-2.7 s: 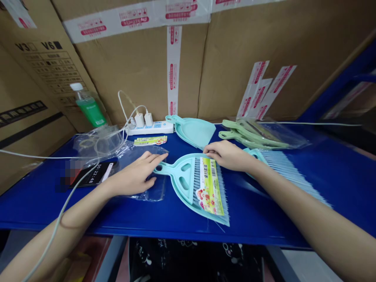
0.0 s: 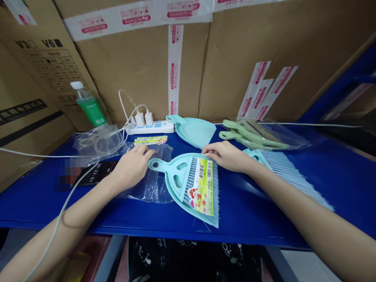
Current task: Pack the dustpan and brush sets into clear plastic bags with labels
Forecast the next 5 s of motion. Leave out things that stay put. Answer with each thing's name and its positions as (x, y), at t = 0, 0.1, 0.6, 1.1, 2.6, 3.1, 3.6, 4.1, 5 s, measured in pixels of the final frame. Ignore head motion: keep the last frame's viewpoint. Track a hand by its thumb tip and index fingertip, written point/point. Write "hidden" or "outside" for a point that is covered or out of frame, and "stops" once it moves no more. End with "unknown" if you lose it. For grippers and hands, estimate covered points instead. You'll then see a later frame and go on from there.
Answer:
teal dustpan and brush set with label: (192, 185) (191, 184) (191, 182) (190, 182) (191, 184) (188, 186) (186, 188) (183, 192) (182, 188)
clear plastic bag: (149, 175) (150, 175) (153, 177) (155, 178) (161, 178) (160, 184) (161, 185) (160, 187) (164, 185)
left hand: (145, 158)/(153, 154) (147, 159)/(158, 154) (163, 169)/(167, 156) (165, 169)/(171, 156) (145, 157)/(154, 146) (143, 157)/(154, 146) (149, 160)/(151, 153) (149, 157)/(148, 162) (148, 155)/(149, 158)
right hand: (207, 155)/(204, 161) (206, 154)/(204, 161) (206, 153)/(203, 159) (207, 153)/(202, 158) (206, 153)/(203, 159) (204, 156)/(201, 162) (202, 157)/(200, 163) (199, 161)/(198, 163) (192, 159)/(190, 158)

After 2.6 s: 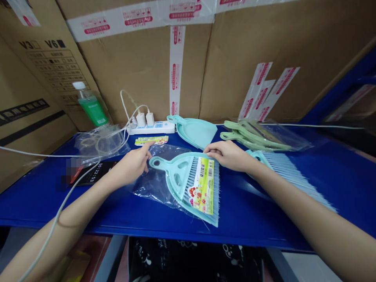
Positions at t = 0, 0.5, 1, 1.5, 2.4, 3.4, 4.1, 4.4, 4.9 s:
teal dustpan and brush set with label: (192, 184) (189, 187) (187, 188) (184, 192) (183, 189) (179, 190) (180, 178) (182, 172) (179, 174)
clear plastic bag: (162, 179) (160, 184) (162, 185) (161, 187) (165, 186) (167, 183) (174, 181) (175, 175) (175, 178)
left hand: (146, 157)/(155, 146) (144, 157)/(155, 146) (150, 160)/(153, 153) (151, 157)/(149, 162) (149, 155)/(150, 158) (149, 153)/(150, 156) (148, 150)/(149, 153) (146, 150)/(150, 150) (146, 151)/(150, 148)
right hand: (207, 154)/(204, 160) (205, 156)/(202, 162) (203, 157)/(201, 163) (200, 162)/(199, 164) (193, 159)/(191, 158) (202, 173)/(199, 162) (203, 157)/(203, 149) (200, 152)/(193, 143) (202, 174)/(196, 141)

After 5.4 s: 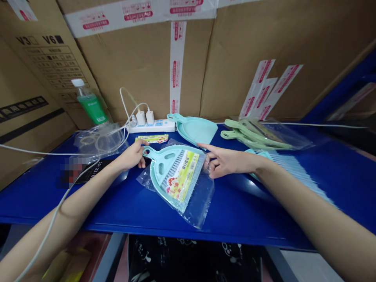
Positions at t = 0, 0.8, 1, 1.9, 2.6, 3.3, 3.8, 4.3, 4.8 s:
teal dustpan and brush set with label: (176, 174) (175, 174) (174, 173) (177, 173) (180, 169) (181, 168) (181, 169) (181, 170) (185, 172)
left hand: (142, 149)/(148, 147) (141, 148)/(148, 150) (141, 147)/(148, 149) (178, 214)/(183, 196) (173, 203)/(175, 205) (171, 209)/(163, 195) (170, 202)/(154, 190) (166, 201)/(152, 191) (168, 200)/(156, 192)
right hand: (209, 179)/(195, 144) (209, 169)/(200, 154) (207, 166)/(205, 159) (215, 164)/(216, 169) (215, 163)/(217, 166) (219, 170)/(216, 172) (205, 166)/(215, 170) (200, 155)/(196, 153) (210, 167)/(204, 156)

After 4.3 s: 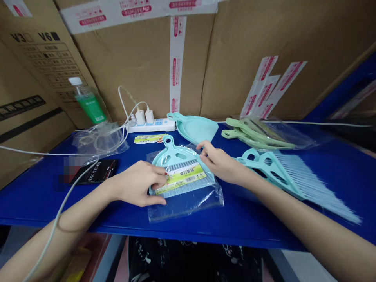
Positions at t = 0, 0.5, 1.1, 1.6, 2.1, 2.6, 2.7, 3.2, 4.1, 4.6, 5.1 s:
clear plastic bag: (184, 181) (186, 184) (188, 182) (188, 182) (188, 182) (188, 182) (188, 182) (188, 181) (188, 174) stops
left hand: (166, 203)/(152, 192) (168, 202)/(155, 193) (169, 195)/(160, 191) (169, 193)/(161, 191) (169, 193)/(167, 193) (172, 191)/(168, 196) (172, 192)/(167, 196) (169, 221)/(171, 207) (172, 181)/(167, 190) (174, 185)/(168, 191) (172, 181)/(168, 188)
right hand: (200, 155)/(197, 153) (211, 167)/(205, 156) (214, 165)/(209, 158) (213, 165)/(210, 160) (202, 186)/(208, 187) (206, 192)/(207, 196) (206, 191)/(207, 196) (202, 195)/(209, 195) (203, 204)/(211, 200) (207, 186)/(214, 193) (206, 186)/(207, 188)

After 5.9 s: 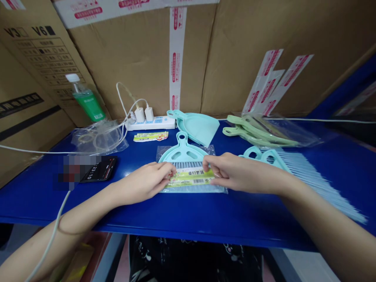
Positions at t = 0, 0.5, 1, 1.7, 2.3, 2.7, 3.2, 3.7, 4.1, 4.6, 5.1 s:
left hand: (169, 179)/(174, 179) (168, 179)/(172, 180) (164, 176)/(169, 179) (162, 177)/(180, 182) (162, 179)/(186, 181) (162, 178)/(187, 180) (160, 176)/(178, 180) (155, 171)/(169, 182) (154, 172)/(158, 183) (161, 175)/(157, 181) (157, 177)/(157, 178)
right hand: (213, 180)/(208, 176) (213, 174)/(223, 178) (220, 176)/(225, 176) (222, 177)/(226, 176) (223, 174)/(223, 176) (205, 178)/(189, 185) (215, 178)/(201, 186) (228, 174)/(214, 184) (226, 171)/(217, 183) (217, 172)/(223, 183) (226, 179)/(227, 184)

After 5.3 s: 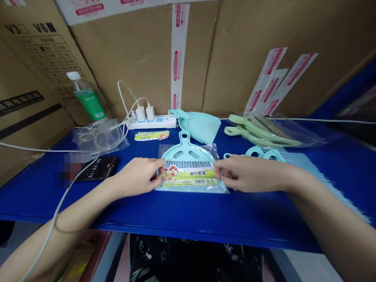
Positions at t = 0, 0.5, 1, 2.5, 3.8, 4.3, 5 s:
left hand: (158, 175)/(159, 177) (158, 174)/(157, 178) (161, 172)/(159, 176) (167, 182)/(185, 179) (155, 176)/(157, 188) (155, 175)/(157, 184) (162, 175)/(156, 182)
right hand: (228, 179)/(228, 183) (226, 178)/(227, 185) (216, 177)/(229, 181) (204, 178)/(184, 181) (230, 173)/(217, 186) (223, 174)/(219, 185) (222, 176)/(225, 186)

